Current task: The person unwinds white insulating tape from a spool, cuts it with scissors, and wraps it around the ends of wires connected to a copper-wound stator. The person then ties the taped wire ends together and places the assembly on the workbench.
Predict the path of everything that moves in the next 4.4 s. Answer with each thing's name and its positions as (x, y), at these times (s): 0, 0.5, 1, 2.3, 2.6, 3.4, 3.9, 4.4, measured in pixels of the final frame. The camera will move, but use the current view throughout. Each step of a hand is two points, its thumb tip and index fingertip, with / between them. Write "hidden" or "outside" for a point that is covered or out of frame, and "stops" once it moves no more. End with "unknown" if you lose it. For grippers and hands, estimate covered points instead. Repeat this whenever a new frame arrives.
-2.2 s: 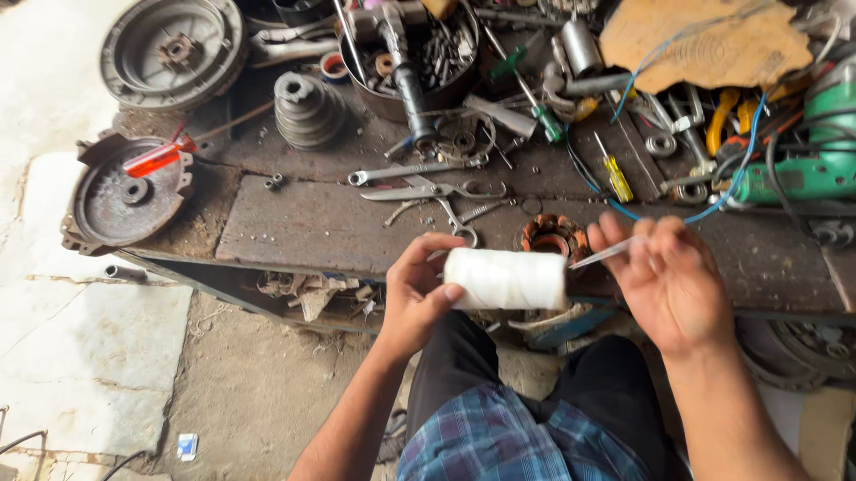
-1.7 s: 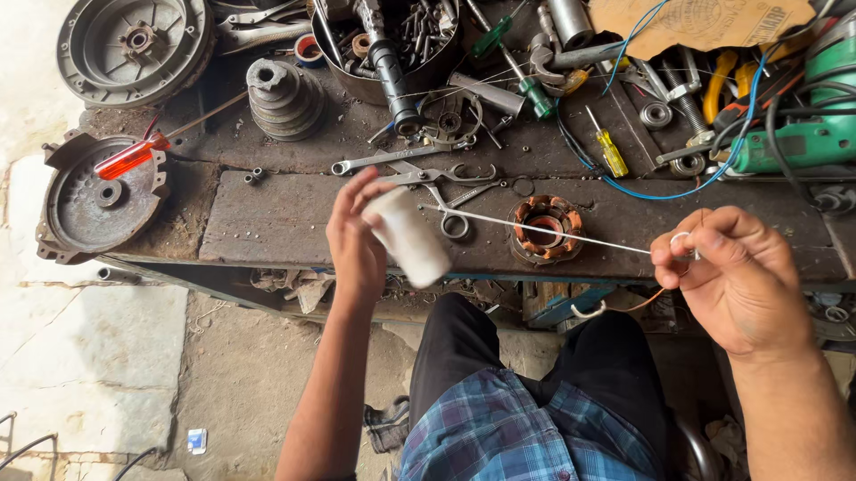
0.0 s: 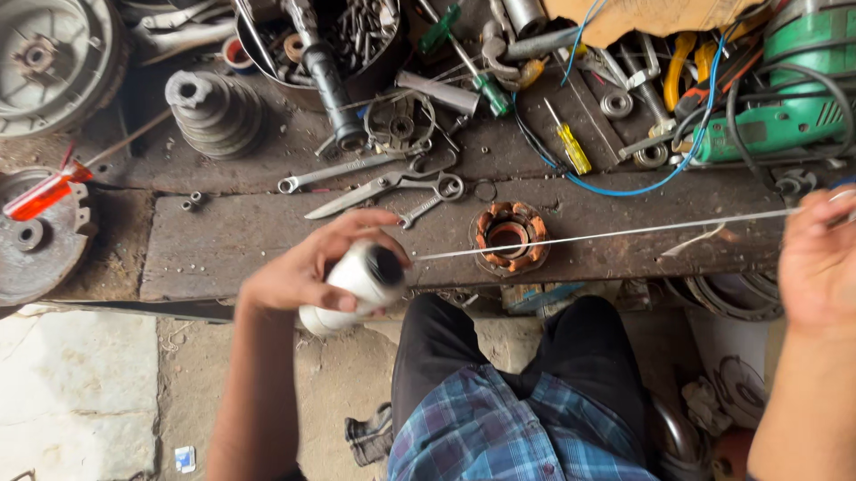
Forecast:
spool of white tape: (353, 286) (318, 193) (358, 236) (403, 258) (306, 228) (509, 243) (443, 253) (400, 327)
length of white tape: (629, 232) (634, 241) (644, 261) (605, 313) (697, 270) (538, 303) (557, 249) (675, 218)
left hand: (358, 308)/(403, 219) (342, 241)/(346, 119) (393, 291)/(379, 175) (396, 264)/(368, 196) (275, 217)/(278, 177) (530, 282)/(456, 215) (451, 264)/(425, 200) (409, 351)/(436, 230)

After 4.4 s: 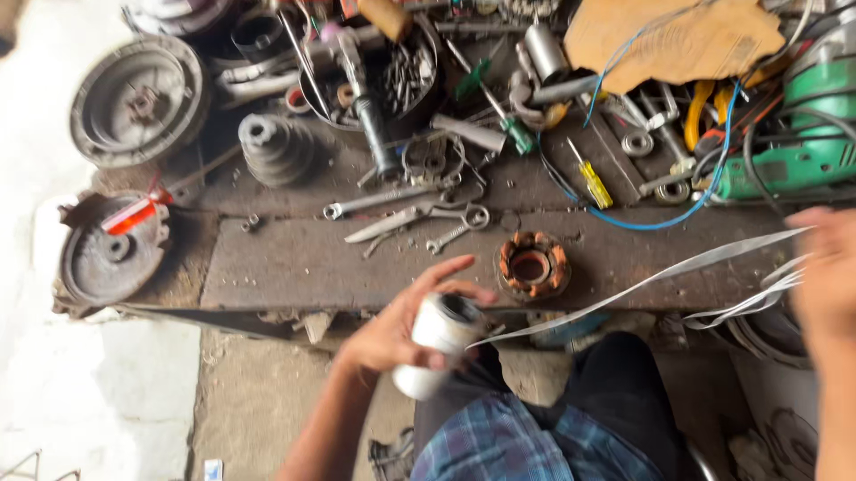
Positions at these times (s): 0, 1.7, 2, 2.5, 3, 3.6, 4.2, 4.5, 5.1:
spool of white tape: (436, 345) (333, 260) (283, 248) (279, 256) (275, 265) (421, 329) (392, 263) (396, 246) (382, 247)
length of white tape: (709, 261) (734, 343) (786, 320) (764, 318) (727, 345) (556, 381) (713, 252) (605, 125) (675, 153)
left hand: (444, 365)/(473, 260) (315, 264)/(293, 240) (262, 255)/(240, 238) unknown
right hand: (738, 256)/(762, 262) (848, 281)/(810, 323) outside/(841, 276) outside/(840, 259) (819, 274)/(804, 285) (663, 339)/(666, 379) (771, 132)/(777, 160) (650, 98)/(674, 78) (500, 211)/(501, 203)

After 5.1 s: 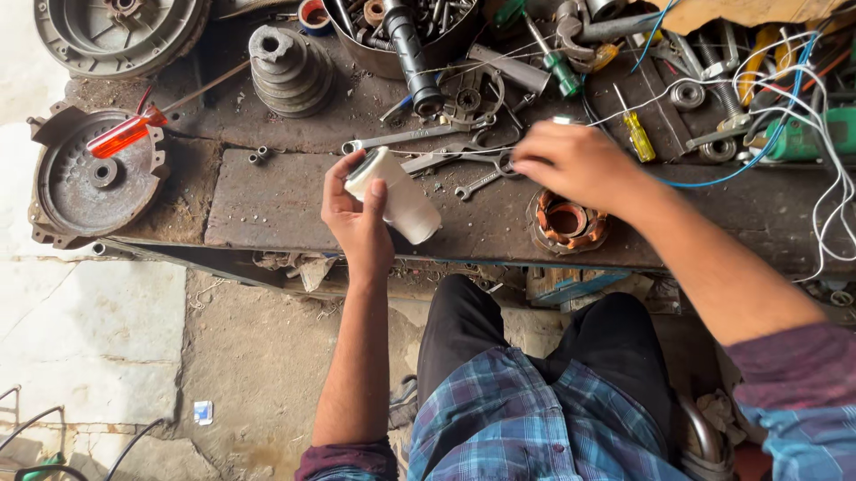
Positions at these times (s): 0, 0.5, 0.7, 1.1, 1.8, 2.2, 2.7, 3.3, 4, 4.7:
spool of white tape: (396, 196) (364, 220) (351, 230) (352, 241) (389, 233) (400, 219) (424, 193) (444, 176) (458, 164) (391, 105)
metal scissors: (445, 156) (451, 158) (451, 159) (465, 150) (548, 109) (604, 91) (564, 102) (547, 108) (565, 94) (775, 124)
length of white tape: (789, 114) (729, 100) (701, 96) (749, 103) outside outside (820, 148) stops
left hand: (380, 179)/(358, 153) (320, 197)/(353, 165) (305, 204)/(354, 171) (306, 209)/(367, 185) (374, 207)/(405, 178) (400, 193)/(409, 158) (408, 159)/(444, 108) (426, 112)/(470, 83) (452, 153)/(479, 99) (445, 81)/(400, 42)
right hand: (526, 166)/(527, 158) (505, 156)/(492, 147) (516, 170)/(498, 153) (530, 153)/(526, 132) (570, 171)/(600, 144) (597, 144)/(573, 144) (567, 189)/(615, 88) (577, 157)/(591, 114) (579, 164)/(621, 124) (853, 150)/(713, 192)

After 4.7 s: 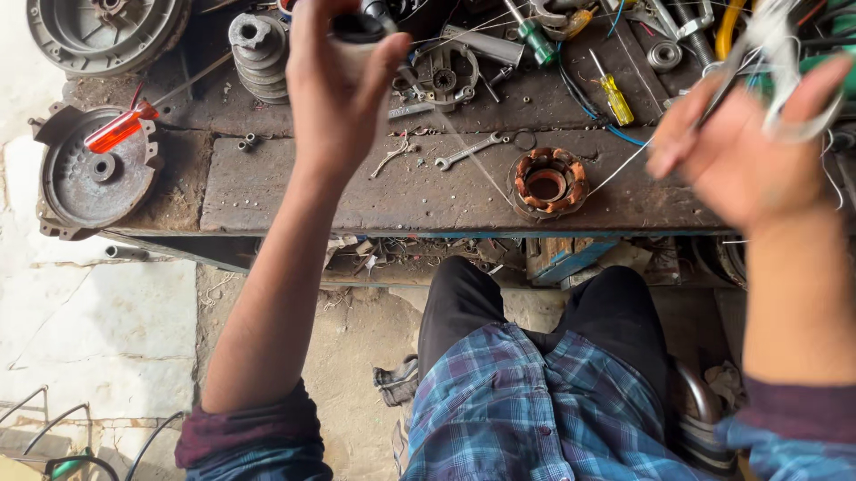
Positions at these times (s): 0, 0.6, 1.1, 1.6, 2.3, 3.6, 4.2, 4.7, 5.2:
spool of white tape: (358, 69) (421, 212) (424, 226) (396, 246) (398, 207) (414, 259) (416, 261) (421, 258) (425, 259)
metal scissors: (742, 60) (481, 266) (463, 260) (456, 259) (458, 300) (462, 267) (464, 258) stops
left hand: (410, 41)/(363, 4) (433, 190)/(421, 145) (450, 280)/(415, 154) (403, 254)/(414, 218) (419, 225)/(398, 148) (440, 246)/(431, 244) (440, 225)/(441, 230) (445, 229)/(440, 232) (447, 228)/(447, 228)
right hand: (832, 86)/(695, 144) (546, 309)/(493, 329) (537, 295)/(480, 328) (506, 317)/(465, 307) (532, 331)/(483, 362) (503, 330)/(483, 311) (515, 316)/(479, 311) stops

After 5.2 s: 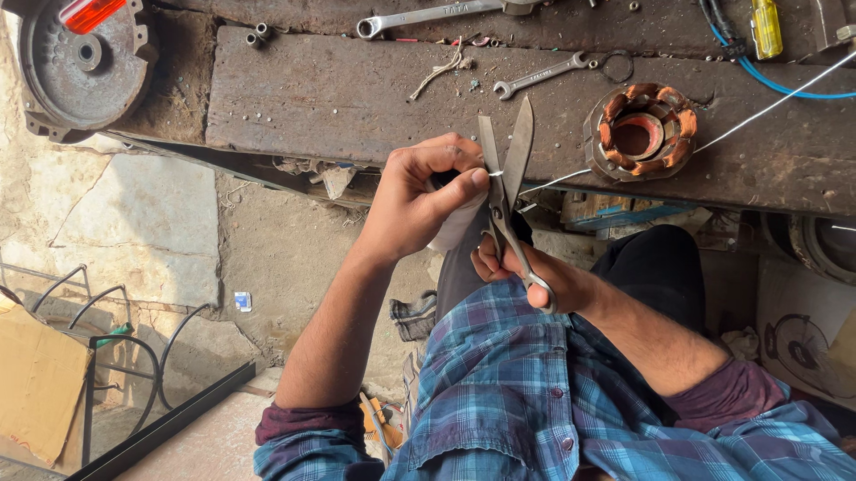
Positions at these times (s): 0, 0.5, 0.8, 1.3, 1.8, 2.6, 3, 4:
spool of white tape: (455, 214) (454, 214) (454, 218) (456, 217) (456, 216) (458, 223) (459, 213) (488, 200)
metal scissors: (500, 211) (498, 211) (505, 215) (505, 214) (509, 208) (517, 208) (515, 211) (540, 194)
left hand: (486, 179)/(485, 177) (484, 176)/(477, 182) (485, 178)/(482, 183) (486, 180)/(483, 186) (491, 176)/(483, 178) (499, 185)/(484, 184) (511, 192)/(489, 185) (538, 169)/(524, 172)
right hand: (550, 295)/(503, 272) (539, 295)/(504, 274) (554, 294)/(519, 271) (557, 297)/(521, 270) (559, 287)/(510, 268) (570, 283)/(524, 270) (562, 287)/(511, 264) (579, 277)/(550, 255)

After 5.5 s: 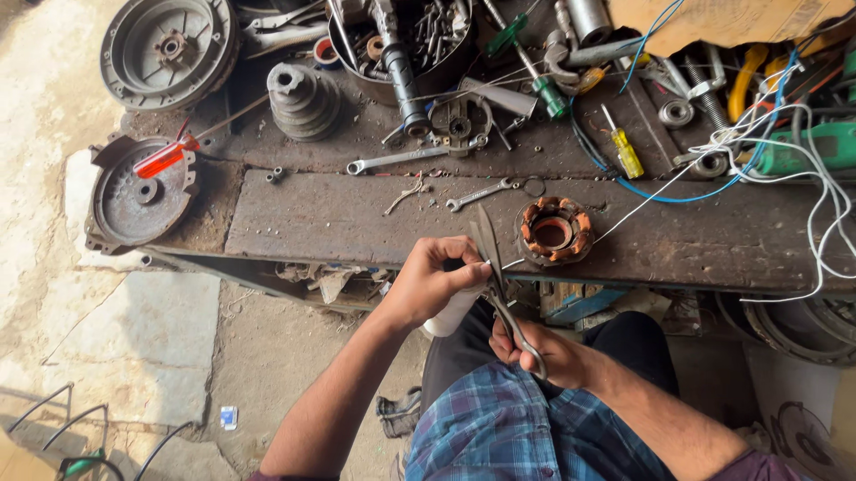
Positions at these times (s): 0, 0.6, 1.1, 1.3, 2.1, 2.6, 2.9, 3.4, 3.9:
spool of white tape: (452, 305) (444, 308) (438, 310) (440, 310) (443, 310) (442, 312) (441, 310) (434, 303) (392, 249)
metal scissors: (498, 297) (495, 298) (494, 297) (490, 293) (487, 303) (486, 299) (483, 297) (485, 308) (515, 356)
left hand: (488, 269)/(478, 277) (487, 277)/(475, 282) (483, 279)/(469, 283) (477, 279)/(470, 286) (471, 282)/(466, 286) (472, 282)/(466, 287) (469, 283)/(462, 286) (455, 274)/(457, 279) (386, 201)/(388, 211)
right hand: (535, 358)/(508, 343) (538, 358)/(514, 343) (533, 359)/(514, 341) (520, 362)/(511, 348) (531, 363)/(483, 348) (530, 361)/(505, 348) (513, 366)/(502, 352) (529, 361)/(493, 356) (542, 430)/(512, 390)

